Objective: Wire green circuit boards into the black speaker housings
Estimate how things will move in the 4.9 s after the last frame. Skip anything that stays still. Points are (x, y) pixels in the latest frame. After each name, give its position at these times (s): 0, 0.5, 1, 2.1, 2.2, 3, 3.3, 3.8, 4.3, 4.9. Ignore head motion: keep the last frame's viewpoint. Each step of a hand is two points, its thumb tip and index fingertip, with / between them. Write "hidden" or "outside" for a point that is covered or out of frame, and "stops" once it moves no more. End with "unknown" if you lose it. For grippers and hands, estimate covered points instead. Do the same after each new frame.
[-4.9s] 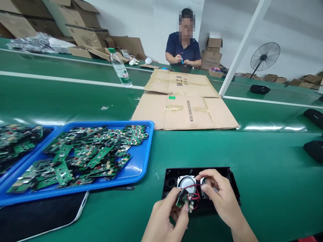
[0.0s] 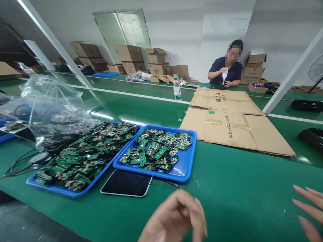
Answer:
green circuit board: hidden hidden hidden (223, 192) (223, 193) (222, 196) (223, 195) (221, 192) (223, 196) (220, 201)

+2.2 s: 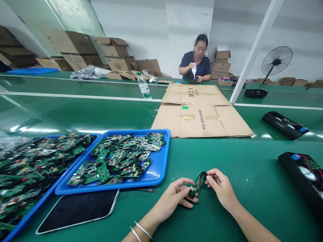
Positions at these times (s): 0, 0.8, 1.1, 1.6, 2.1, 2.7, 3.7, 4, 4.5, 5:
green circuit board: (197, 184) (196, 187) (196, 186) (195, 184) (197, 187) (194, 192) hidden hidden (175, 175) (174, 176)
black speaker housing: (194, 81) (194, 81) (194, 81) (194, 81) (194, 81) (194, 81) (203, 103) (202, 104) (190, 137) (209, 163)
left hand: (192, 187)/(194, 184) (192, 185)/(192, 188) (194, 189)/(192, 189) (193, 190)/(192, 186) (195, 192)/(194, 191) (194, 191)/(188, 197) unknown
right hand: (207, 175)/(206, 177) (206, 179)/(204, 180) (206, 179)/(204, 182) (203, 182)/(200, 178) (200, 184)/(201, 185) (199, 186)/(200, 192) (201, 122)/(201, 119) (200, 120)/(201, 117) (209, 135)/(201, 135) (207, 172)/(209, 176)

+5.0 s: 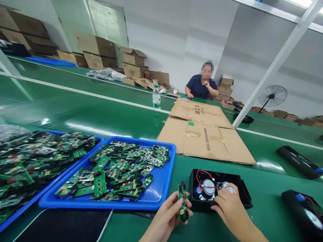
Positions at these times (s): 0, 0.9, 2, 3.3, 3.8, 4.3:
green circuit board: (183, 202) (180, 198) (183, 204) (189, 211) (202, 203) (213, 196)
black speaker housing: (220, 192) (224, 204) (224, 204) (224, 204) (222, 201) (224, 199)
left hand: (184, 198)/(188, 195) (179, 196)/(183, 190) (190, 214)/(187, 199) (194, 223)/(194, 214) unknown
right hand: (212, 201)/(216, 206) (213, 187)/(198, 188) (193, 202)/(192, 210) (196, 207)/(197, 222) (241, 198)/(241, 206) (223, 199)/(222, 204)

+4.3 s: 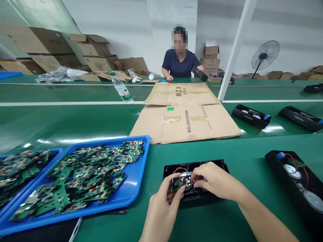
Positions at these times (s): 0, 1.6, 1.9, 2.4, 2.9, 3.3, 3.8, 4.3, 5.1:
green circuit board: (181, 183) (177, 188) (175, 184) (177, 184) (179, 184) (179, 186) (178, 187) (181, 191) hidden
left hand: (184, 185)/(181, 176) (182, 189)/(183, 182) (182, 184)/(179, 177) (183, 185)/(182, 178) (183, 185)/(185, 178) (182, 187)/(186, 179) (183, 186)/(186, 178) (185, 184)/(178, 192) (123, 174)/(124, 172)
right hand: (194, 182)/(193, 187) (203, 178)/(196, 179) (199, 167)/(198, 171) (192, 179)/(192, 186) (195, 180)/(196, 190) (192, 183)/(195, 178) (194, 189)/(190, 180) (202, 198)/(195, 156) unknown

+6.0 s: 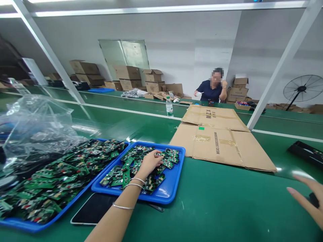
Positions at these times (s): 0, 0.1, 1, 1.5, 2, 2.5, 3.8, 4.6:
green circuit board: (159, 157) (162, 159) (214, 207) (214, 208) (210, 210) (208, 201) (216, 193) (215, 194)
left hand: (165, 154)/(164, 153) (166, 156)/(166, 155) (200, 196)/(202, 199) (202, 199)/(203, 199) (205, 205)/(205, 199) (200, 197)/(198, 194) (189, 186)/(202, 186) (186, 184)/(200, 183)

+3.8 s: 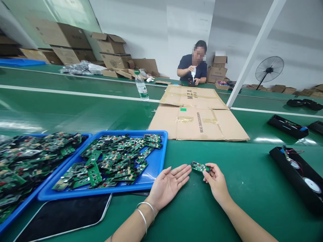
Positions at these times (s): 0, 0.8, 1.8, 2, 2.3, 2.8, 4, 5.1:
green circuit board: (200, 167) (199, 168) (199, 169) (199, 169) (199, 170) (200, 170) (197, 173) (180, 175)
black speaker housing: (192, 82) (192, 82) (192, 82) (192, 82) (192, 82) (192, 82) (192, 82) (206, 131)
left hand: (174, 167)/(187, 164) (171, 166)/(185, 162) (164, 163)/(181, 158) (164, 162)/(181, 158) (163, 162)/(181, 157) (160, 161)/(181, 156) (164, 162)/(180, 157) (174, 168)/(182, 165)
right hand: (204, 171)/(205, 166) (203, 172)/(204, 167) (202, 172)/(203, 167) (202, 172)/(203, 168) (202, 172)/(203, 168) (202, 172)/(203, 168) (201, 177)/(201, 172) unknown

